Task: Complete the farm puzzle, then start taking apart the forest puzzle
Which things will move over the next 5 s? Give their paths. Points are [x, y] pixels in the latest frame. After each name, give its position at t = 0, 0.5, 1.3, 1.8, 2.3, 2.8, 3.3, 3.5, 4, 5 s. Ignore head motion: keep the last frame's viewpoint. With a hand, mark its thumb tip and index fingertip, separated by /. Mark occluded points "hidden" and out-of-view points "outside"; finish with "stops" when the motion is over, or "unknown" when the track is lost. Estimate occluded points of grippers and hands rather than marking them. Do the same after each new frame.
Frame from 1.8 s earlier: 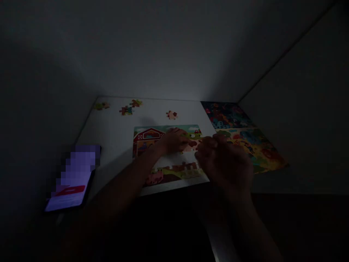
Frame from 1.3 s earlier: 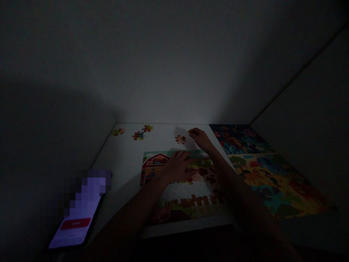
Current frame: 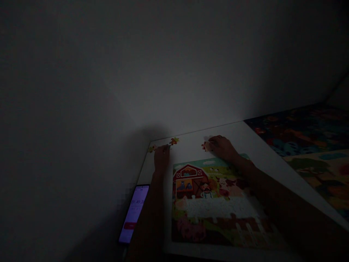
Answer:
yellow-green puzzle piece: [174, 140] [174, 140] [174, 140] [176, 141] [174, 141] [179, 144] [180, 144] [179, 143] [177, 146] [183, 157]
left hand: [167, 149]/[169, 146] [170, 152]/[164, 145] [177, 144]/[171, 140] [177, 144]/[173, 142] [177, 145]/[172, 143] [182, 145]/[178, 146] [182, 146]/[178, 141] [182, 146]/[176, 140] [180, 150]/[176, 142] [180, 152]/[183, 149]
right hand: [208, 143]/[208, 142] [210, 144]/[208, 143] [211, 143]/[209, 143] [210, 143]/[209, 144] [211, 142]/[209, 143] [211, 142]/[209, 143] [211, 142]/[208, 142] [211, 142]/[208, 143] [214, 139]/[211, 139] [203, 140]/[201, 139]

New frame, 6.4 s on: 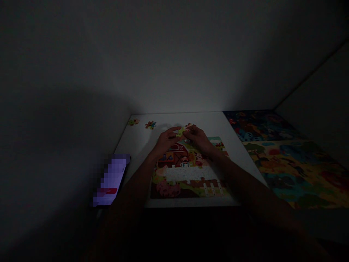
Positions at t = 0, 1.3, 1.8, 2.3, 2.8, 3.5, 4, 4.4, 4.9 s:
yellow-green puzzle piece: [181, 133] [183, 139] [182, 141] [177, 145] [171, 170] [171, 175] stops
left hand: [181, 138]/[181, 128] [167, 185]/[165, 168] [173, 189]/[166, 167] [173, 188]/[165, 168] [169, 185]/[166, 167] [165, 181]/[165, 166] [166, 182]/[167, 169] [162, 182]/[167, 169] [166, 184]/[167, 168]
right hand: [183, 132]/[185, 132] [182, 136]/[179, 136] [183, 140]/[179, 136] [177, 145]/[174, 141] [172, 166]/[169, 165] [173, 171]/[172, 168] [173, 173]/[171, 170] [173, 173]/[171, 171] [175, 174]/[168, 171]

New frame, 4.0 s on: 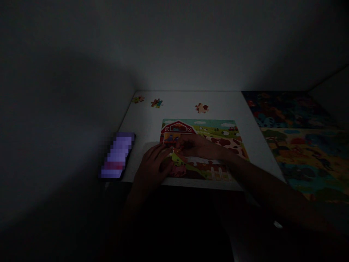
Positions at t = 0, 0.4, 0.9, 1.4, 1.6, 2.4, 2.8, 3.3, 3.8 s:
right hand: [180, 154]/[178, 151] [179, 154]/[177, 152] [181, 155]/[174, 152] [179, 158]/[170, 149] [180, 157]/[170, 148] [179, 157]/[170, 149] [179, 157]/[171, 149] [179, 158]/[170, 150] [180, 157]/[174, 153]

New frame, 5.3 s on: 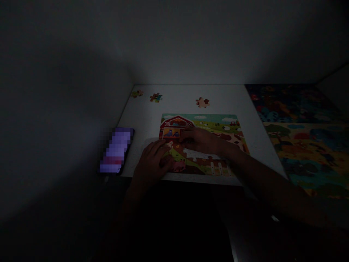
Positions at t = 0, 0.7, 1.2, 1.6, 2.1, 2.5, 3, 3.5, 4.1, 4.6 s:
left hand: [170, 158]/[171, 148] [170, 157]/[171, 147] [169, 157]/[171, 148] [170, 157]/[170, 149] [171, 155]/[170, 149] [171, 156]/[171, 148] [180, 156]/[179, 141] [175, 156]/[177, 144] [165, 163]/[167, 151] [174, 165]/[174, 152]
right hand: [182, 145]/[177, 145] [182, 145]/[176, 146] [181, 144]/[175, 145] [181, 144]/[176, 145] [182, 144]/[176, 146] [182, 139]/[175, 141] [181, 138]/[174, 131] [181, 138]/[174, 130] [180, 148]/[173, 128] [178, 148]/[173, 129]

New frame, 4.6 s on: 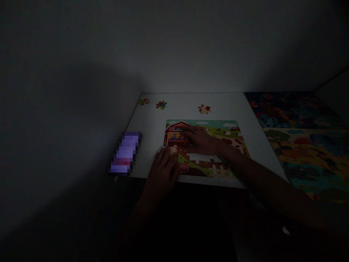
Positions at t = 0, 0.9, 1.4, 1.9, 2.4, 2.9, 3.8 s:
teal and red puzzle piece: [161, 105] [161, 105] [161, 105] [161, 105] [162, 107] [162, 106] [195, 114]
left hand: [178, 167]/[178, 154] [184, 146]/[180, 128] [177, 123]/[175, 116] [163, 107]/[157, 102] [165, 108]/[158, 106] [165, 109]/[157, 106] [196, 114]/[188, 116]

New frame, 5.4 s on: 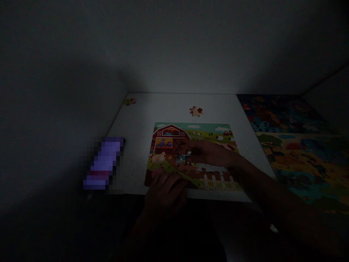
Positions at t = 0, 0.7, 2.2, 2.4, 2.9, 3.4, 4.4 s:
left hand: [183, 187]/[187, 183] [183, 187]/[187, 182] [183, 185]/[187, 181] [183, 185]/[187, 181] [184, 184]/[187, 180] [183, 184]/[186, 181] [183, 179]/[183, 166]

